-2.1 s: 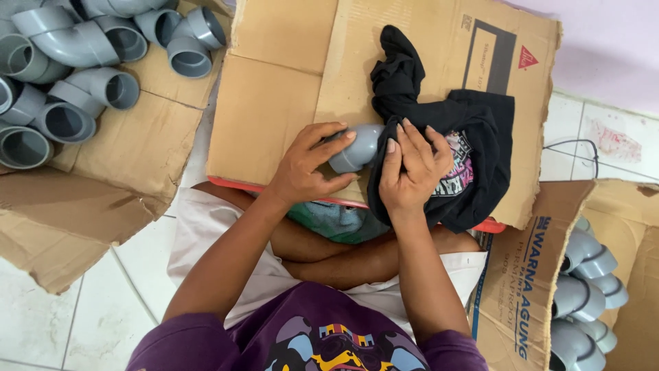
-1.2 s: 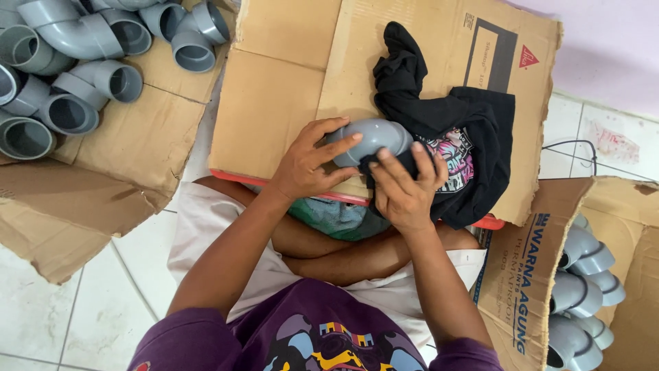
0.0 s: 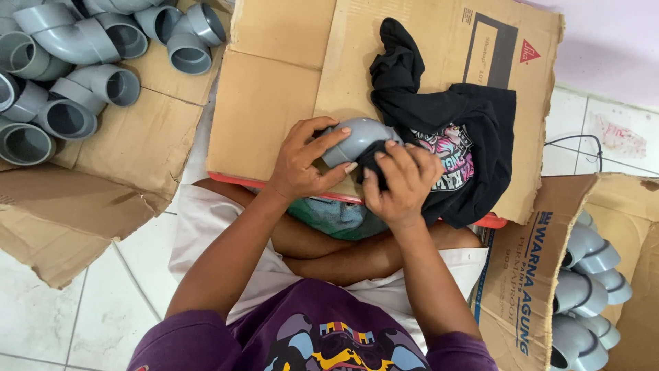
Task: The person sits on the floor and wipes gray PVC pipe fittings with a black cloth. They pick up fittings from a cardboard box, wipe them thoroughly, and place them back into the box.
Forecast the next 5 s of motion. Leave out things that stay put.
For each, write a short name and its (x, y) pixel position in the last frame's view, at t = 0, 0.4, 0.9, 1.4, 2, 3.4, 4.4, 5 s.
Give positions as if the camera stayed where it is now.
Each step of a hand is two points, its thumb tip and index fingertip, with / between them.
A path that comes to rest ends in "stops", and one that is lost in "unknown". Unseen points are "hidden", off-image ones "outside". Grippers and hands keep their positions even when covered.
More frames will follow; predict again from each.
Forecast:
gray PVC elbow fitting: (359, 139) (359, 141) (362, 141) (360, 140) (364, 140) (359, 143) (356, 135) (346, 148)
left hand: (353, 163)/(350, 130) (353, 161)/(354, 131) (347, 162)/(355, 130) (354, 161)/(352, 130) (356, 184)/(361, 156) (370, 193)/(370, 153) (360, 180)/(364, 150) (361, 195)/(358, 155)
right hand: (365, 169)/(374, 154) (379, 163)/(389, 156) (359, 172)/(362, 169) (395, 157)/(400, 140) (388, 161)/(384, 151) (392, 152)/(384, 146) (353, 182)/(349, 180) (381, 163)/(372, 154)

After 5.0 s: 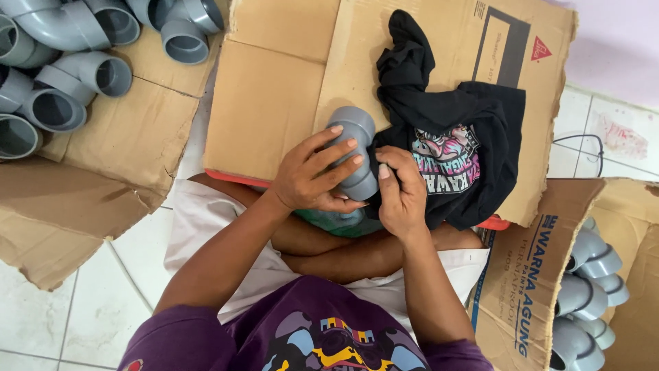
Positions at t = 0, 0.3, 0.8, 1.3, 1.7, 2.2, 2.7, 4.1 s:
left hand: (365, 200)/(364, 159) (367, 197)/(367, 160) (366, 192)/(365, 157) (367, 195)/(363, 158) (372, 187)/(375, 151) (367, 179)/(376, 152) (372, 183)/(374, 155) (371, 187)/(370, 157)
right hand: (386, 165)/(377, 156) (382, 167)/(380, 164) (365, 184)/(364, 183) (377, 180)/(373, 163) (396, 172)/(392, 151) (371, 189)/(371, 171) (387, 171)/(384, 162) (371, 185)/(368, 180)

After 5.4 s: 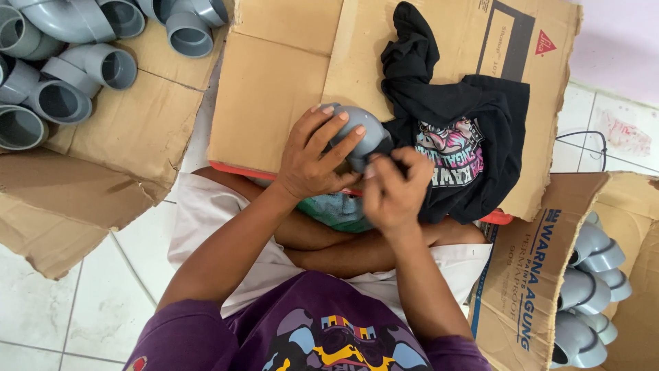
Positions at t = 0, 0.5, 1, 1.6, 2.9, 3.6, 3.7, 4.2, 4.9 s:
gray PVC elbow fitting: (357, 132) (363, 128) (363, 127) (366, 126) (367, 127) (366, 119) (367, 117) (369, 118) (352, 122)
left hand: (363, 158)/(368, 129) (364, 162)/(362, 131) (351, 152)/(360, 131) (350, 152)/(361, 131) (354, 147)/(364, 125) (359, 149)/(352, 114) (360, 148)/(352, 111) (361, 167)/(358, 128) (356, 174)/(354, 148)
right hand: (375, 167)/(374, 160) (388, 149)/(390, 143) (375, 155)/(377, 150) (368, 163)/(362, 154) (375, 170)/(379, 148) (368, 177)/(358, 151) (370, 178)/(360, 152) (397, 170)/(405, 159) (368, 168)/(374, 137)

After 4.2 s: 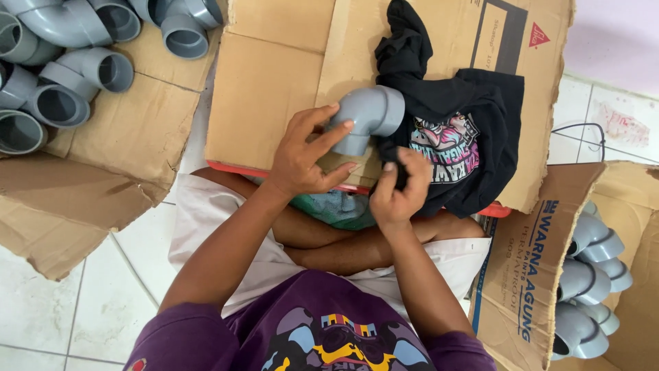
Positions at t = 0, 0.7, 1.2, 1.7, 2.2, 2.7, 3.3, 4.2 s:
gray PVC elbow fitting: (364, 113) (347, 118) (361, 124) (364, 124) (357, 123) (356, 124) (354, 129) (353, 133)
left hand: (357, 162)/(353, 123) (353, 170)/(350, 144) (357, 176)/(354, 140) (369, 186)/(369, 149) (364, 175)/(365, 142) (365, 178)/(363, 137) (367, 175)/(368, 144) (364, 168)/(362, 132)
right hand: (393, 165)/(401, 153) (364, 163)/(368, 132) (371, 171)/(375, 147) (359, 177)/(368, 159) (357, 180)/(367, 161) (370, 181)/(376, 161) (376, 172)/(387, 151) (364, 172)/(381, 152)

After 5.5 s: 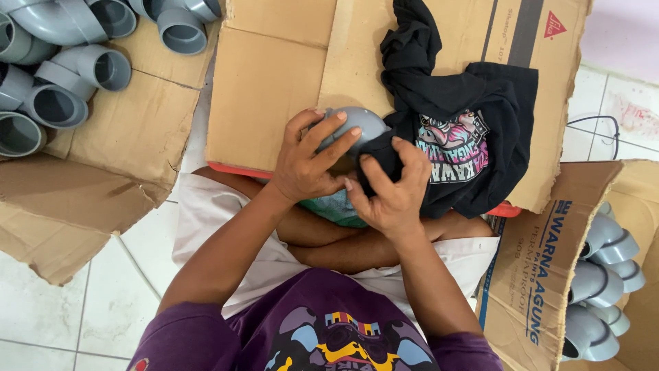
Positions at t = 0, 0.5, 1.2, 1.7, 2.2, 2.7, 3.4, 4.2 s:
black printed T-shirt cloth: (458, 128) (458, 128) (462, 126) (463, 127) (468, 119) (469, 127) (466, 134) (458, 126)
left hand: (364, 173)/(361, 131) (353, 150)/(363, 131) (351, 145)/(361, 131) (363, 164)/(360, 138) (358, 147)/(371, 128) (357, 159)/(367, 128) (347, 163)/(359, 120) (354, 139)/(381, 108)
right hand: (347, 179)/(365, 158) (396, 153)/(396, 138) (379, 136)/(380, 121) (384, 141)/(388, 121) (364, 145)/(365, 136) (385, 124)/(389, 114) (356, 161)/(347, 146) (383, 119)/(382, 103)

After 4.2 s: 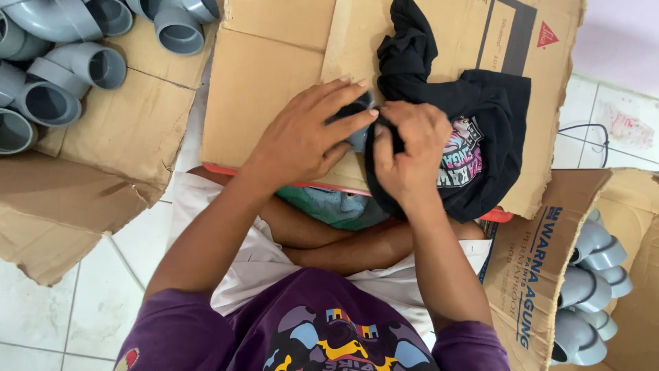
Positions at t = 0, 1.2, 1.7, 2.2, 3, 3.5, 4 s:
gray PVC elbow fitting: (358, 124) (368, 124) (367, 115) (363, 122) (319, 125) (327, 115) (440, 155)
left hand: (351, 143)/(378, 114) (376, 165)/(377, 129) (375, 156)/(378, 124) (359, 170)/(359, 117) (328, 182)/(304, 115) (334, 154)/(297, 109) (421, 187)/(420, 139)
right hand: (380, 124)/(379, 109) (376, 153)/(388, 127) (367, 157)/(372, 138) (383, 131)/(388, 128) (347, 147)/(364, 83) (339, 143)/(353, 94) (428, 191)/(479, 144)

